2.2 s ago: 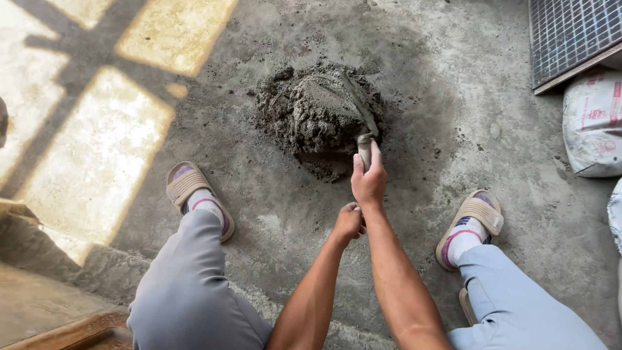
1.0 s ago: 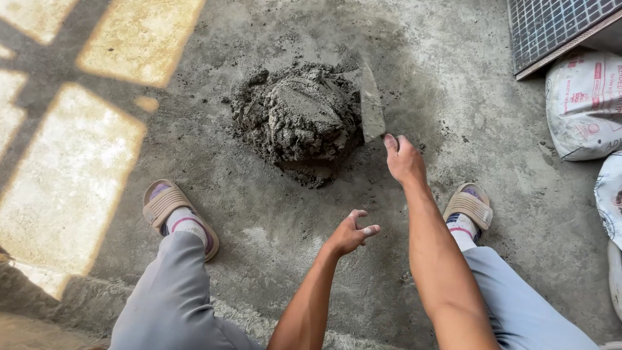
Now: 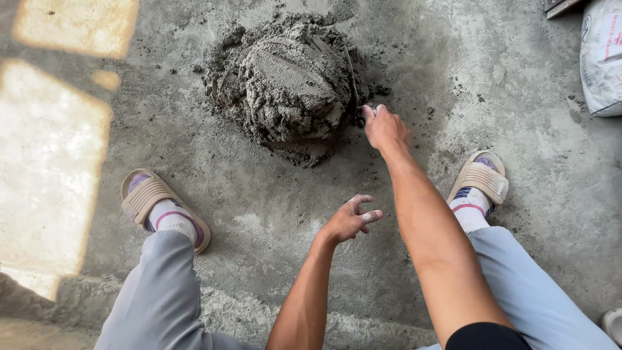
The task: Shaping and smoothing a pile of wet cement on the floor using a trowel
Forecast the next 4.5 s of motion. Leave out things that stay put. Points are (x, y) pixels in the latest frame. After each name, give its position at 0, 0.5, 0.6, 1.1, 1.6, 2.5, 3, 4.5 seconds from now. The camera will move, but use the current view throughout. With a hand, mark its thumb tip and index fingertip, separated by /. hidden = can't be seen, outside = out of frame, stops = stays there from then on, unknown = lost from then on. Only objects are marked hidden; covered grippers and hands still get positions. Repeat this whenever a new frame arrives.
pointed steel trowel with wooden handle: (357, 92) (351, 108) (355, 120) (371, 160) (401, 128) (366, 120) (392, 58) (432, 121)
left hand: (380, 213)/(369, 202) (378, 222)/(368, 207) (379, 223)/(368, 208) (380, 251)/(368, 240) (382, 247)/(372, 236) (381, 246)/(367, 233) (393, 253)/(382, 238) (386, 271)/(385, 264)
right hand: (365, 109)/(376, 120) (359, 118)/(370, 130) (363, 133)/(372, 143) (378, 181)/(387, 184) (407, 141)/(406, 147) (364, 134)/(369, 130) (396, 93)/(408, 73) (449, 136)/(443, 131)

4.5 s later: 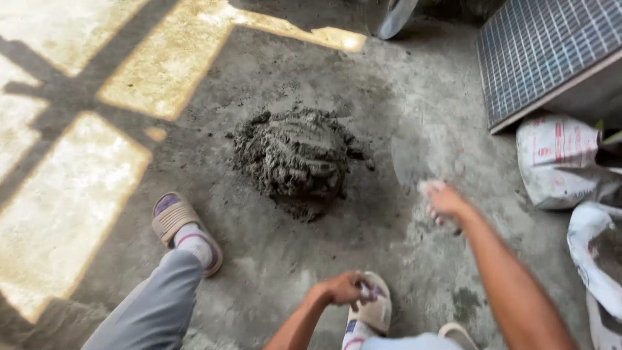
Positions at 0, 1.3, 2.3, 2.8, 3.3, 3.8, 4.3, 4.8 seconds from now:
pointed steel trowel with wooden handle: (416, 177) (361, 150) (366, 164) (353, 195) (346, 200) (359, 204) (351, 213) (347, 212)
right hand: (429, 190)/(425, 186) (374, 166)/(373, 158) (378, 204)/(383, 187) (369, 203)/(379, 197) (360, 211)/(371, 207) (380, 218)/(383, 218) (363, 212)/(372, 210) (358, 218)/(374, 216)

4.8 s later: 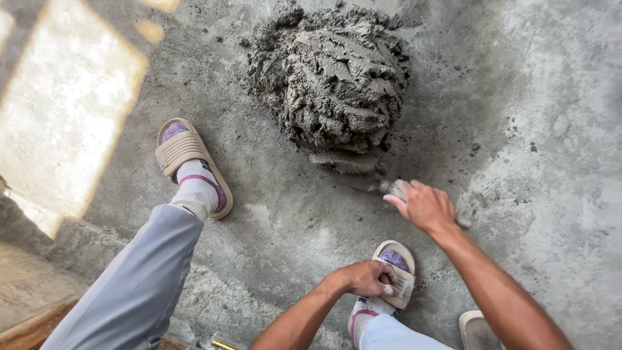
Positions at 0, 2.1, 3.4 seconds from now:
pointed steel trowel with wooden handle: (375, 184) (559, 76) (404, 19)
left hand: (390, 295)/(392, 289) outside (495, 199)/(486, 206)
right hand: (388, 196)/(409, 193) (557, 129)/(561, 109) (426, 38)/(422, 28)

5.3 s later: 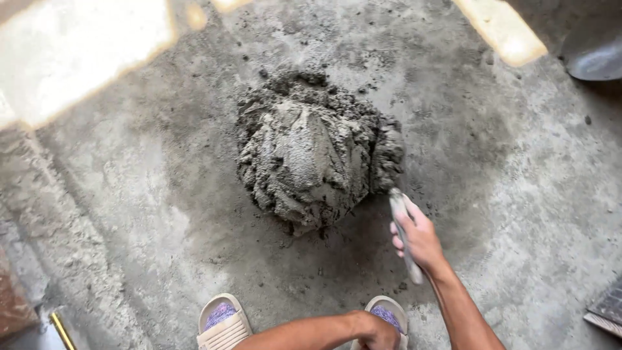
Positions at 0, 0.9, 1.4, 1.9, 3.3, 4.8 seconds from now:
pointed steel trowel with wooden handle: (392, 183) (361, 148) (391, 196) (377, 195) (405, 220) (334, 171)
right hand: (398, 213)/(402, 191) (388, 203)/(396, 174) (410, 219)/(391, 224) (395, 215)/(383, 234) (400, 239)/(406, 224) (361, 216)/(364, 184)

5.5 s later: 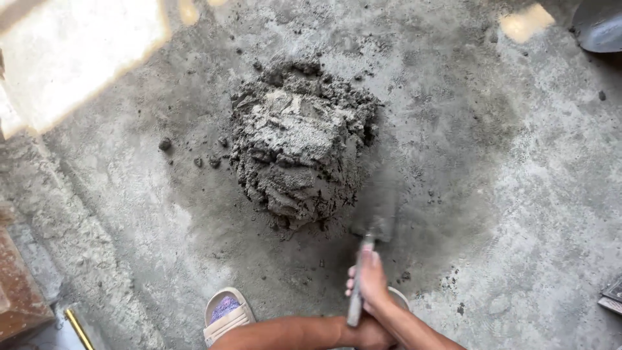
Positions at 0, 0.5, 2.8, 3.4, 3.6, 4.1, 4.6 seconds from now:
pointed steel trowel with wooden handle: (372, 226) (381, 198) (324, 264) (130, 210) (151, 190) (191, 187) (166, 152)
left hand: outside (393, 343)/(394, 339) (327, 349)/(326, 347) (246, 343)/(246, 342) (241, 343)/(243, 341) (238, 338)/(243, 336) (249, 321)/(255, 324)
right hand: (367, 248)/(357, 251) (386, 239)/(366, 235) (357, 281)/(357, 268) (134, 237)/(140, 232) (144, 218)/(157, 206) (181, 214)/(191, 203) (166, 213)/(183, 182)

